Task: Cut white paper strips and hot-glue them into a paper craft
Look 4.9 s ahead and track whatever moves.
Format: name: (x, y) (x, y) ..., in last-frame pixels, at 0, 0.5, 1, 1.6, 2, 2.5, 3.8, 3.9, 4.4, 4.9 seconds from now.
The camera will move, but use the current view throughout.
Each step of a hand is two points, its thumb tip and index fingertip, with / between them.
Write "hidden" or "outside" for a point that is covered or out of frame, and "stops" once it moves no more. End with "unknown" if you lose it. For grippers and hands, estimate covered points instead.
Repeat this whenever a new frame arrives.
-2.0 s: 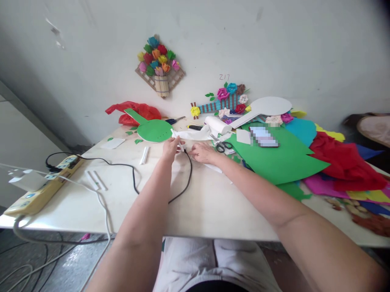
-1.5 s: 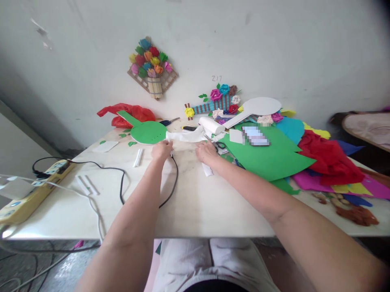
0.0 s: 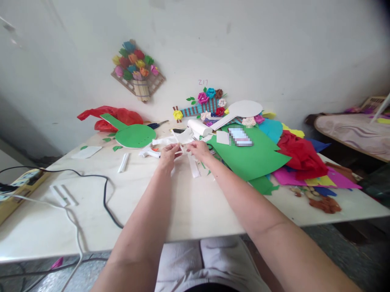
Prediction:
black-handled scissors: (199, 145) (198, 144) (196, 145) (194, 139) (195, 140) (189, 147) (182, 146) stops
right hand: (187, 145)/(187, 150) (204, 147)/(203, 147) (204, 150)/(203, 147) (193, 146)/(195, 144) (194, 143)/(195, 142) (182, 149)/(186, 150) (182, 154)/(185, 148) stops

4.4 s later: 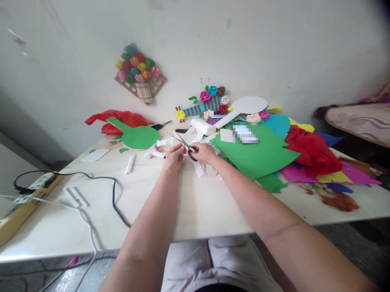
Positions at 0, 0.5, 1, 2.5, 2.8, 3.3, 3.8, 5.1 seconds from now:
black-handled scissors: (186, 145) (187, 146) (187, 146) (192, 145) (194, 144) (197, 140) (193, 149) (188, 149)
narrow white paper strip: (182, 142) (182, 142) (182, 143) (179, 145) (180, 146) (183, 145) (178, 142) (171, 141)
left hand: (185, 147)/(181, 145) (185, 147)/(181, 145) (184, 146)/(180, 144) (185, 144)/(182, 147) (185, 146)/(183, 147) (186, 146)/(183, 148) (179, 142)/(177, 143) (173, 142)/(172, 141)
right hand: (187, 154)/(189, 148) (188, 153)/(189, 149) (189, 153)/(189, 149) (197, 152)/(195, 146) (199, 152)/(197, 146) (200, 147)/(199, 143) (190, 156)/(192, 154) (191, 159)/(192, 150)

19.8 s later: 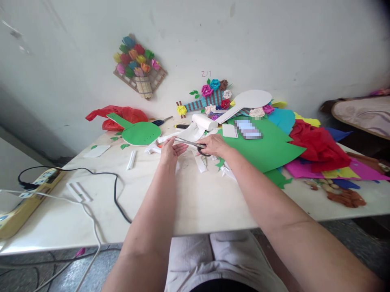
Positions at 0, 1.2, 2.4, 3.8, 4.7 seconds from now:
black-handled scissors: (193, 144) (197, 138) (203, 132) (200, 134) (199, 131)
narrow white paper strip: (183, 142) (185, 142) (192, 144) stops
left hand: (174, 136)/(176, 136) (176, 136)/(177, 138) (190, 139)/(191, 140) (191, 141)/(193, 140) (192, 142)/(194, 142)
right hand: (197, 153)/(196, 145) (197, 147)/(198, 143) (195, 138)/(200, 135) (194, 142)/(195, 135) (195, 139)/(195, 134)

